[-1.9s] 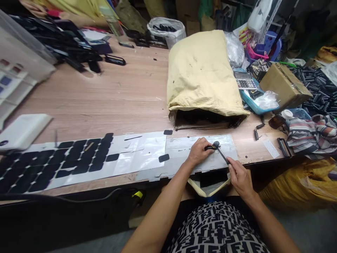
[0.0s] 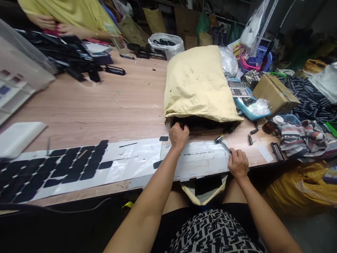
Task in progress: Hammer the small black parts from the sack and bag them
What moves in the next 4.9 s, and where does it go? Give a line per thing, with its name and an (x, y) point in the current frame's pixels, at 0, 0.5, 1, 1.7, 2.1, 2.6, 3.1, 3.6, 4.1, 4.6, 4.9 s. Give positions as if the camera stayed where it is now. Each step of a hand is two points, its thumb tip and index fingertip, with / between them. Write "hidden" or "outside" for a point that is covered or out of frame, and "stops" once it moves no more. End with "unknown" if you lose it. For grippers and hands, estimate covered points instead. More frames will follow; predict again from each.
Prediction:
small metal hammer: (224, 145) (225, 145) (226, 144) (218, 158) (216, 158) (218, 153) (227, 142) stops
small black plastic part: hidden (196, 137) (208, 152) (207, 152) (207, 152) (208, 151) (210, 151) hidden hidden hidden hidden
small black plastic part: hidden hidden hidden hidden hidden hidden hidden hidden hidden (205, 145) (207, 152)
left hand: (187, 125)/(185, 126) (198, 138)/(199, 133) (207, 155)/(208, 151) (208, 154)/(209, 152) (208, 154)/(209, 152) (208, 154)/(208, 152) (209, 154)/(208, 153) (210, 193)/(212, 186) (194, 119)/(189, 121) (206, 148)/(207, 145) (208, 154)/(208, 151)
right hand: (232, 155)/(231, 148) (232, 155)/(231, 149) (233, 155)/(231, 147) (226, 168)/(221, 161) (224, 167)/(219, 160) (227, 164)/(222, 157) (233, 151)/(232, 145) stops

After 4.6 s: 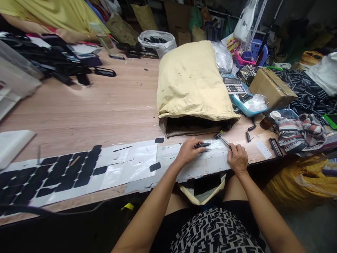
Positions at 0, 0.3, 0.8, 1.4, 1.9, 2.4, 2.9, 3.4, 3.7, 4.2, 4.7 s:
small metal hammer: (224, 141) (225, 141) (218, 154) (211, 158) (220, 145) (220, 145) (219, 145) (220, 145) (220, 146) (222, 144) (217, 158)
small black plastic part: (202, 145) (204, 151) (203, 151) (203, 151) (204, 151) hidden hidden hidden hidden hidden hidden
small black plastic part: hidden hidden hidden hidden hidden hidden hidden hidden (196, 140) (204, 151) (203, 152)
left hand: (203, 147)/(204, 144) (206, 154)/(206, 150) (204, 153)/(204, 151) (204, 153)/(204, 152) (205, 152)/(204, 150) (207, 191)/(210, 187) (186, 127)/(185, 127) unknown
right hand: (231, 150)/(230, 144) (231, 149)/(230, 143) (225, 165)/(221, 159) (219, 166)/(215, 161) (227, 152)/(227, 148) (227, 152)/(227, 148) (227, 153)/(227, 148) (227, 153)/(227, 148) (227, 153)/(227, 149) (229, 153)/(227, 146) (226, 167)/(221, 161)

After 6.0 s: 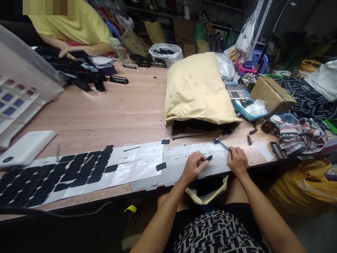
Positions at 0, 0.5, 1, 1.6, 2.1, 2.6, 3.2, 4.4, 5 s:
small metal hammer: (224, 145) (224, 145) (224, 145) (224, 145) (221, 155) (216, 159) (224, 144) stops
left hand: (207, 161)/(205, 164) (205, 168)/(206, 164) (183, 130)/(180, 128) (209, 156)/(209, 152) (209, 155)/(210, 152) (209, 155)/(209, 152) (209, 154)/(210, 151) (188, 123)/(185, 127) (209, 154)/(209, 152)
right hand: (230, 152)/(230, 148) (230, 152)/(230, 147) (230, 152)/(230, 148) (229, 152)/(230, 147) (229, 162)/(225, 157) (224, 165)/(220, 161) (230, 149)/(230, 146) stops

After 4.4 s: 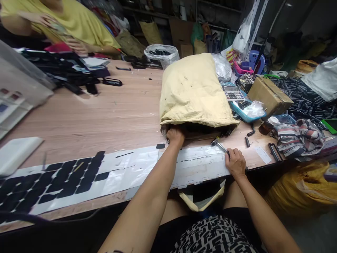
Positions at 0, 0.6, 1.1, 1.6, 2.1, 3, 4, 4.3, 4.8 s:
small metal hammer: (221, 148) (221, 147) (220, 149) (216, 161) (217, 154) (221, 149) stops
left hand: (184, 126)/(181, 130) (206, 158)/(206, 156) (206, 159)/(206, 157) (206, 159)/(206, 157) (205, 159)/(205, 157) (207, 197)/(209, 193) (189, 127)/(184, 129) (187, 129)/(185, 129) (205, 161)/(206, 156)
right hand: (227, 153)/(227, 150) (227, 154)/(227, 151) (227, 157)/(225, 153) (223, 169)/(219, 166) (224, 162)/(222, 159) (227, 156)/(228, 153) stops

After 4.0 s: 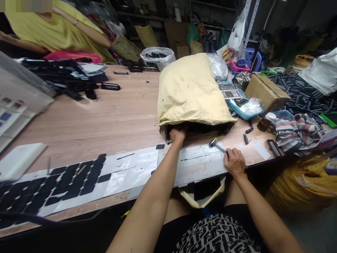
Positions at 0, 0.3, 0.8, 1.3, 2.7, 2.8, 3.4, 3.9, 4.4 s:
small metal hammer: (220, 148) (220, 148) (220, 148) (219, 156) (220, 146) stops
small black plastic part: hidden hidden (204, 157) (203, 156) (208, 165) (212, 180) hidden hidden hidden
left hand: (187, 127)/(183, 129) (186, 129)/(184, 129) (204, 159)/(205, 155) (205, 158)/(206, 155) (208, 168)/(209, 165) (209, 180)/(211, 177) (224, 142)/(222, 139) (225, 131)/(224, 130) (204, 156)/(206, 153)
right hand: (227, 154)/(227, 151) (226, 154)/(227, 152) (226, 154)/(227, 152) (226, 163)/(222, 159) (226, 151)/(226, 148) stops

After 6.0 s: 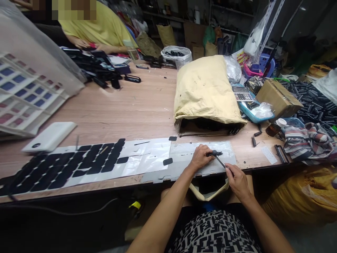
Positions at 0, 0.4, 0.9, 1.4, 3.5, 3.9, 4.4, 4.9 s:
small metal hammer: (221, 161) (231, 147) (231, 147) (230, 146) (229, 148) (229, 148) (229, 148) (231, 146)
small black plastic part: hidden hidden hidden hidden hidden hidden (221, 139) (215, 156)
left hand: (215, 156)/(214, 155) (213, 152)/(214, 154) (211, 148)/(209, 156) (209, 146)/(208, 156) (246, 184)/(254, 181) (229, 133)/(226, 134) (221, 142)/(219, 140) (213, 157)/(214, 154)
right hand: (229, 168)/(224, 164) (237, 154)/(236, 150) (235, 154)/(236, 149) (235, 154)/(236, 149) (234, 156)/(235, 151) (234, 156)/(234, 152) (234, 156)/(234, 151) (236, 155)/(235, 149)

